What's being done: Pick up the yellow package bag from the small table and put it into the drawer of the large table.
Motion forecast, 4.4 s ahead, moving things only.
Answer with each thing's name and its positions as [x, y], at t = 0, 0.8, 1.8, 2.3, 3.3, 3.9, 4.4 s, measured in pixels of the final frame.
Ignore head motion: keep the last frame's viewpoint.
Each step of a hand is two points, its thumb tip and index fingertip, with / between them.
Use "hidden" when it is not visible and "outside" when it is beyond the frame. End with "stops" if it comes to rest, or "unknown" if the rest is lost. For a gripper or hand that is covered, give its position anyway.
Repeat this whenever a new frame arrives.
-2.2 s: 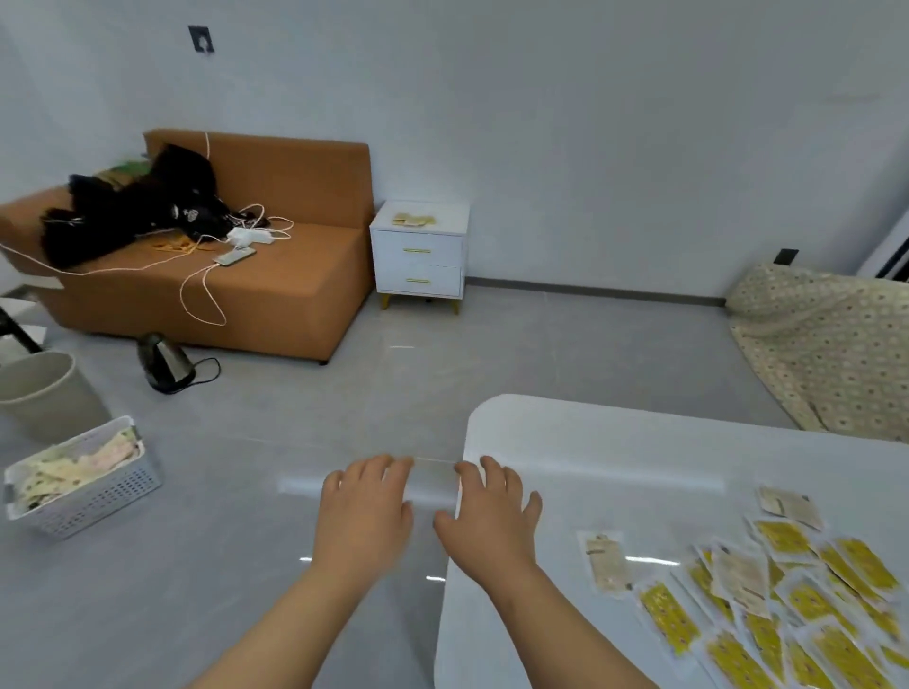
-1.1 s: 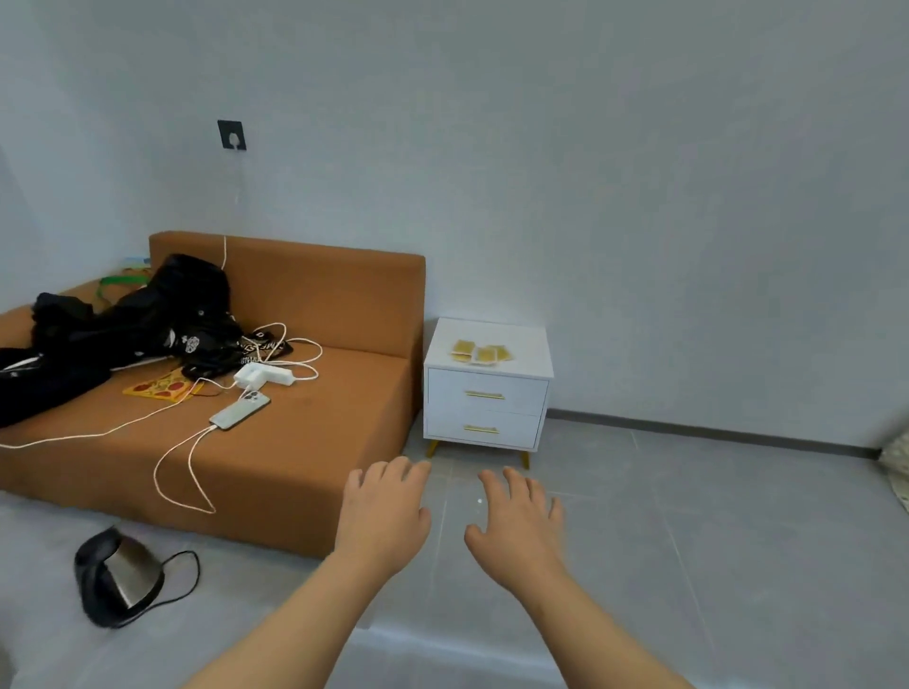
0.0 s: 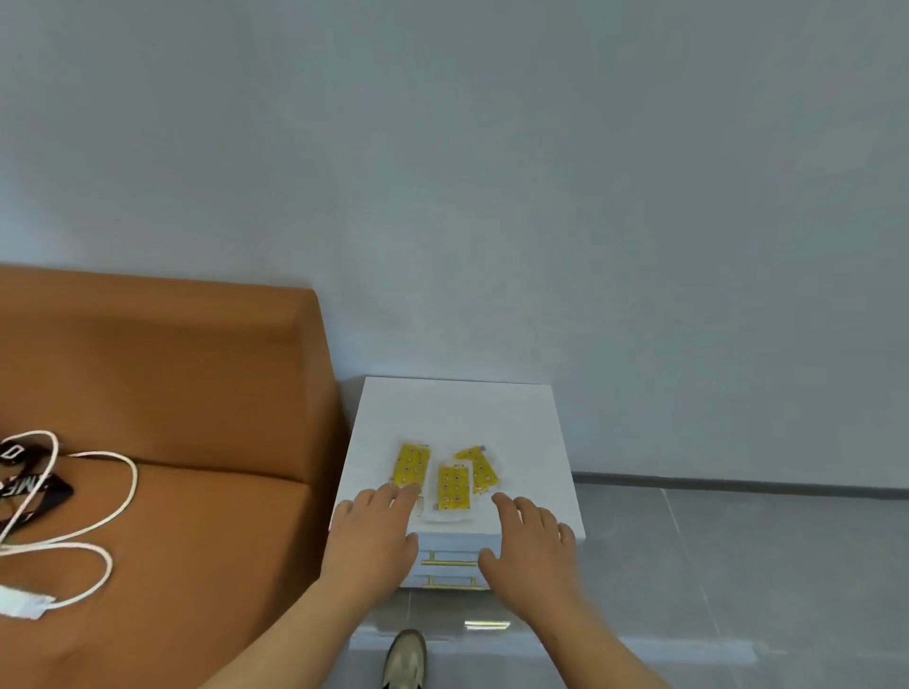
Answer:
bunch of yellow packets: [412, 466] [412, 466] [403, 459] [402, 454] [409, 455] [421, 464] [411, 370]
bunch of yellow packets: [456, 486] [456, 486] [453, 479] [480, 466] [484, 460] [465, 481] [482, 385]
left hand: [413, 579]/[413, 515] [408, 447]/[390, 438] [412, 468]/[388, 444] [415, 462]/[410, 451] [420, 467]/[417, 460] [435, 468]/[432, 466] [426, 370]/[422, 362]
right hand: [486, 544]/[492, 487] [463, 455]/[488, 429] [445, 475]/[477, 443] [470, 463]/[484, 460] [477, 454]/[486, 450] [456, 475]/[460, 476] [473, 380]/[477, 374]

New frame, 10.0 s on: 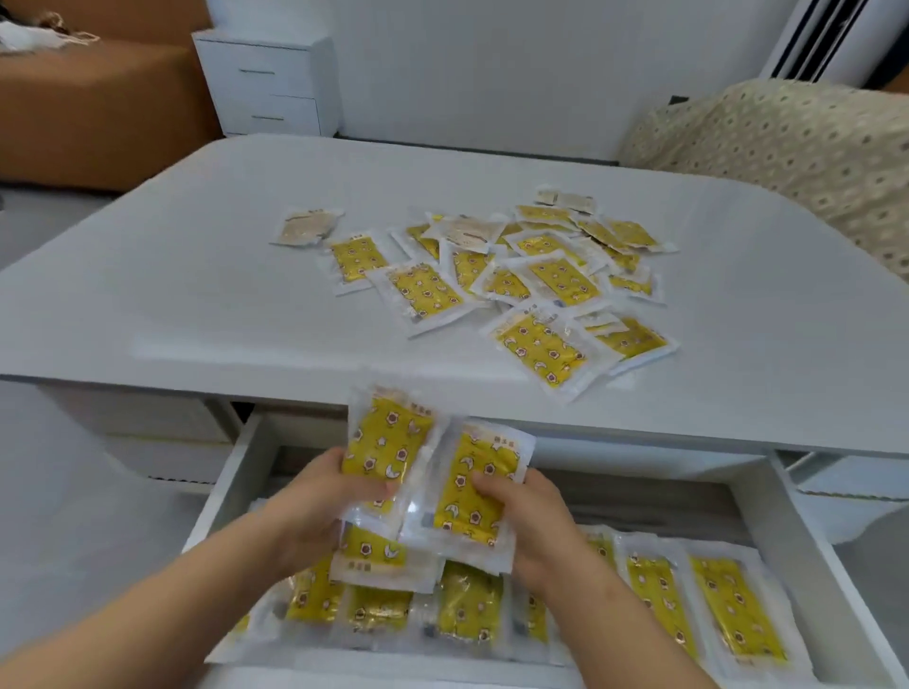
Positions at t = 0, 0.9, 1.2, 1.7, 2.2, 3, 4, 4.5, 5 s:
bunch of yellow packets: [386, 462] [293, 484] [315, 493] [257, 554] [276, 551] [257, 569] [321, 526] stops
bunch of yellow packets: [476, 487] [407, 494] [411, 505] [399, 529] [407, 527] [425, 552] [561, 567] [580, 592] [592, 590]
left hand: [401, 498]/[404, 466] [343, 496]/[352, 467] [341, 463]/[355, 462] [280, 505]/[302, 443] [248, 519]/[255, 505] [413, 547]/[422, 492] [509, 548]/[518, 504] [517, 577]/[529, 502] [510, 571]/[509, 491]
right hand: [464, 481]/[464, 470] [407, 479]/[396, 482] [406, 492]/[407, 483] [400, 509]/[403, 503] [405, 509]/[409, 501] [421, 532]/[416, 530] [558, 524]/[548, 508] [548, 587]/[532, 505] [545, 598]/[545, 491]

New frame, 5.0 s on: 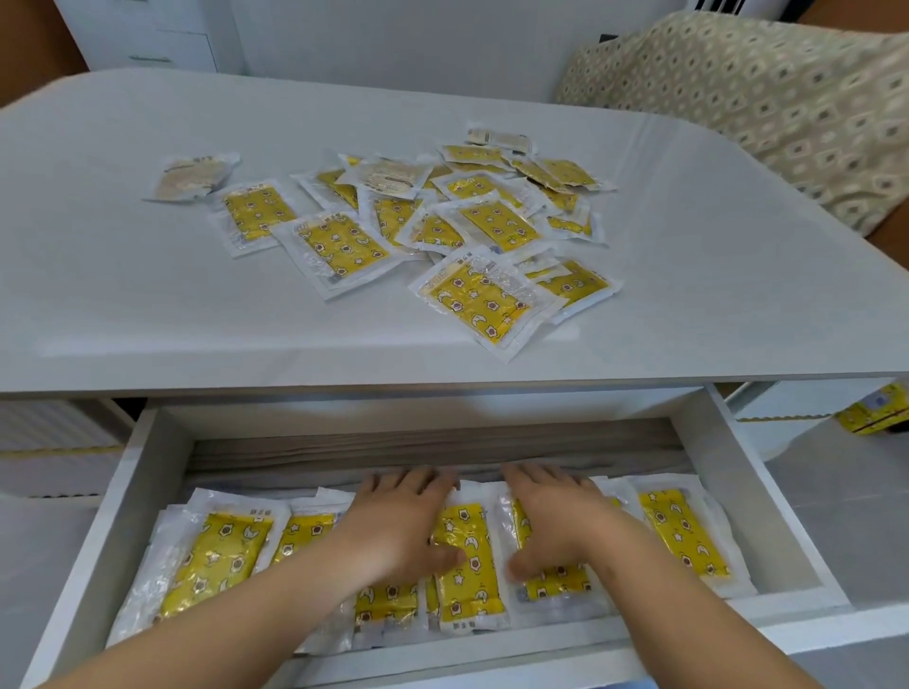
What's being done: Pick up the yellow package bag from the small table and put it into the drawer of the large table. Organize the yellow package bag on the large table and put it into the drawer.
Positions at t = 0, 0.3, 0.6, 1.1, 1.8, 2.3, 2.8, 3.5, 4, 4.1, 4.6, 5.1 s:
bunch of yellow packets: [548, 551] [553, 465] stops
stack of yellow packets: [498, 224] [498, 224] [498, 224] [498, 224] [473, 200] [469, 232] [459, 262] [430, 231] [436, 229] [442, 237] [418, 243] [433, 232]
stack of yellow packets: [479, 300] [479, 300] [479, 300] [441, 258] [424, 277] [427, 302] [431, 344] [479, 337] [468, 312] [473, 315] [504, 293] [491, 290]
beige-backed packet: [190, 178] [190, 178] [190, 178] [190, 178] [190, 178] [283, 227] [276, 231] stops
yellow packet: [257, 212] [257, 212] [257, 212] [257, 212] [255, 200] [287, 216] [326, 235] [315, 246] stops
yellow packet: [341, 244] [341, 244] [341, 244] [331, 229] [322, 240] [350, 294] [349, 287] [346, 303] [368, 308] stops
left hand: [465, 541]/[458, 457] [450, 379]/[465, 372] [465, 277]/[431, 223] [391, 252]/[375, 218] [325, 205]/[267, 183] [340, 254]/[332, 229] [396, 292]/[360, 244] [373, 303]/[379, 277] [445, 244]/[422, 194] [441, 231]/[434, 199] [394, 250]/[385, 252] [426, 227]/[454, 202]
right hand: [503, 561]/[496, 451] [481, 390]/[474, 375] [472, 311]/[527, 229] [436, 268]/[469, 223] [431, 254]/[464, 201] [446, 256]/[457, 237] [431, 292]/[487, 245] [519, 276]/[562, 263] [476, 282]/[502, 252] [494, 277]/[506, 258] [551, 269]/[545, 269] [505, 269]/[544, 253]

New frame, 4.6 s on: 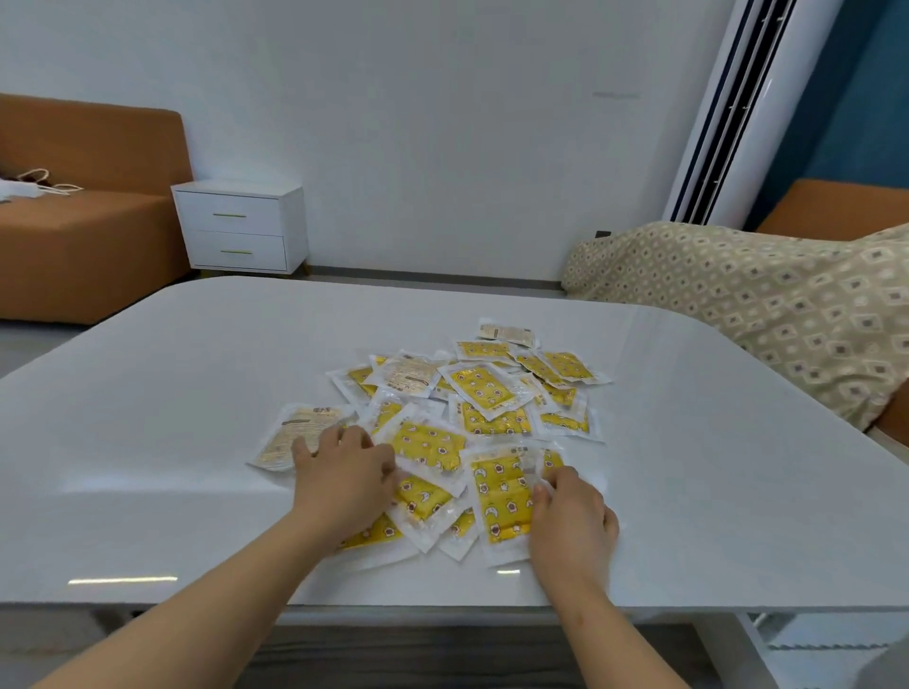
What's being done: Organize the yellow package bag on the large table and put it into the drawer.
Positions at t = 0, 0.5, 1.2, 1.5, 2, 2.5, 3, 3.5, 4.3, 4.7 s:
stack of yellow packets: [426, 446] [441, 432] [425, 459] [436, 478] [430, 454] [432, 458] [422, 470] [423, 468] [457, 639] outside
stack of yellow packets: [504, 496] [491, 494] [489, 492] [497, 494] [548, 473] [590, 474] [592, 465] [545, 470] [587, 679] outside
yellow packet: [368, 533] [368, 533] [368, 533] [361, 555] [332, 543] stops
left hand: [404, 456]/[396, 453] [434, 430]/[460, 406] [452, 476]/[400, 415] [450, 519]/[430, 422] [450, 489]/[402, 379] [460, 498]/[407, 413] [452, 489]/[457, 463] [462, 468]/[468, 451] [477, 677]/[486, 597] outside/[438, 684]
right hand: [547, 477]/[542, 473] [503, 478]/[541, 458] [489, 478]/[556, 452] [492, 480]/[551, 443] [541, 468]/[559, 462] [581, 470]/[604, 453] [582, 459]/[596, 439] [544, 476]/[541, 448] [573, 658]/[565, 592] outside/[517, 651]

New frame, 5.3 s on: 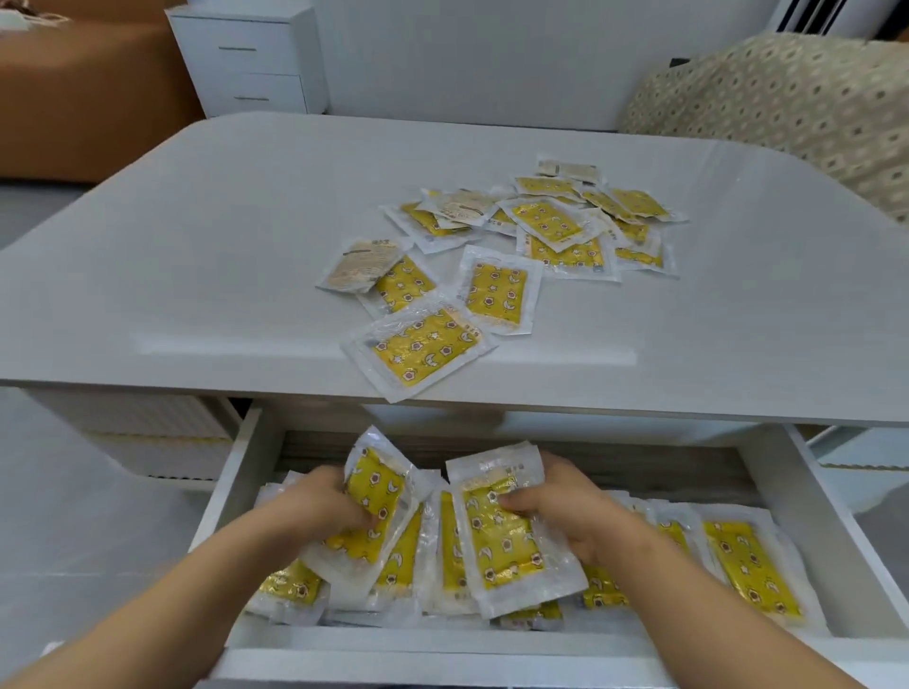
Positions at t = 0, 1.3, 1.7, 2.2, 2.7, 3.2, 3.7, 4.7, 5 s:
stack of yellow packets: [369, 509] [313, 546] [309, 561] [303, 528] [303, 528] [303, 528] [303, 528] [303, 528] hidden
stack of yellow packets: [503, 533] [518, 540] [518, 541] [523, 540] [565, 546] [606, 537] [641, 571] hidden hidden
beige-backed packet: [362, 264] [362, 264] [362, 264] [362, 264] [362, 264] [362, 264] [362, 264] [372, 255] [359, 239]
left hand: [384, 520]/[375, 504] [314, 537]/[321, 476] [428, 516]/[409, 452] [447, 539]/[445, 472] [446, 489]/[446, 483] [538, 500]/[560, 490] [553, 510]/[575, 487] [397, 280]/[361, 234] [336, 240]/[347, 242]
right hand: [493, 503]/[490, 473] [507, 507]/[504, 484] [505, 508]/[500, 487] [515, 496]/[510, 479] [570, 506]/[567, 488] [625, 470]/[609, 471] [620, 510]/[615, 487] [442, 322]/[456, 274] [441, 321]/[457, 282]

